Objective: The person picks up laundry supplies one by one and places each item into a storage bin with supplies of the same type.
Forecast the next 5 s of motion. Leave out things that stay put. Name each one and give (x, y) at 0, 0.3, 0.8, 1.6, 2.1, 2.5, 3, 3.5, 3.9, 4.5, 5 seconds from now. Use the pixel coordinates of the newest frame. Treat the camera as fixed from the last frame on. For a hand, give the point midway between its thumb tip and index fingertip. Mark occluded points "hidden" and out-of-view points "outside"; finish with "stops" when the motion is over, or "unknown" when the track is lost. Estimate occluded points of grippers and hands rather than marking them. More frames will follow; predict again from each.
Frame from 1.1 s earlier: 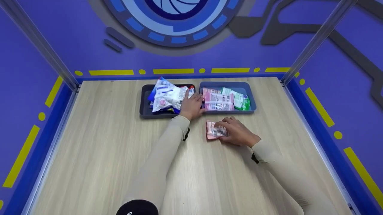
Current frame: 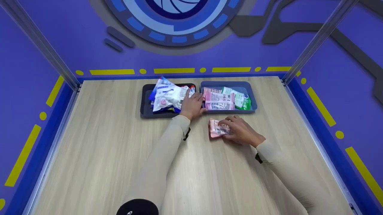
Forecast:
small pink packet: (220, 128) (220, 127) (223, 124) (225, 119) (227, 114) (228, 111) (229, 107) (230, 104) (230, 100) (230, 94) (231, 90)
right hand: (223, 132) (223, 131) (225, 129) (229, 124) (230, 120) (231, 118) (232, 115) (232, 111) (232, 107) (232, 100) (232, 95)

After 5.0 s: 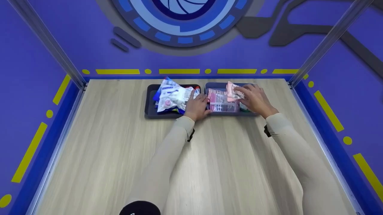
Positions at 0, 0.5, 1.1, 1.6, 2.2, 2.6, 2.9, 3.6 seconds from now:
right hand: (238, 97) (238, 94) (237, 92) (237, 92) (236, 92) (234, 92) (233, 93) (230, 94)

